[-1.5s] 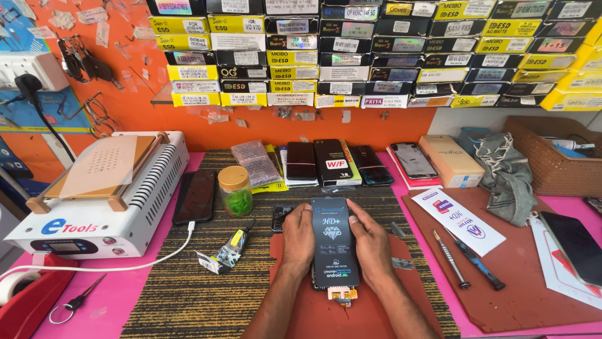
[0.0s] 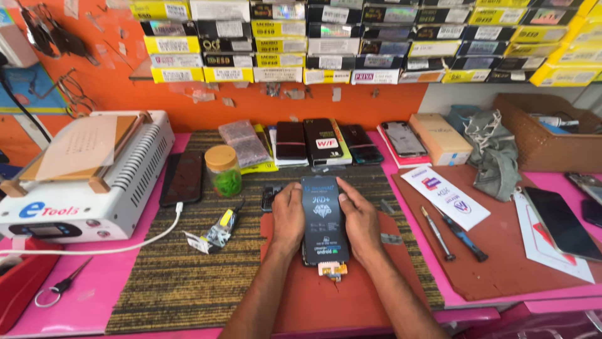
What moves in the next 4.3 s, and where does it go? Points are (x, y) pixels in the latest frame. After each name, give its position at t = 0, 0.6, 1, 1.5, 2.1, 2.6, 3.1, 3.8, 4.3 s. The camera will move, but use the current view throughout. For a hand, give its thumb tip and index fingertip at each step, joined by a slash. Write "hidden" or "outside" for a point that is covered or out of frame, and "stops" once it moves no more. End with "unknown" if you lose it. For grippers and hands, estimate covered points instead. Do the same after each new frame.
left hand: (295, 185)/(305, 193) (296, 187)/(306, 190) (296, 187)/(307, 193) (296, 186)/(306, 196) (297, 187)/(307, 196) (297, 188)/(309, 195) (296, 188)/(309, 192) (336, 203)/(306, 167) (314, 189)/(321, 178)
right hand: (340, 197)/(336, 180) (341, 197)/(337, 180) (341, 196)/(337, 180) (341, 197)/(337, 179) (341, 197)/(337, 181) (342, 198)/(337, 181) (331, 211)/(336, 181) (337, 200)/(341, 179) (332, 205)/(338, 180)

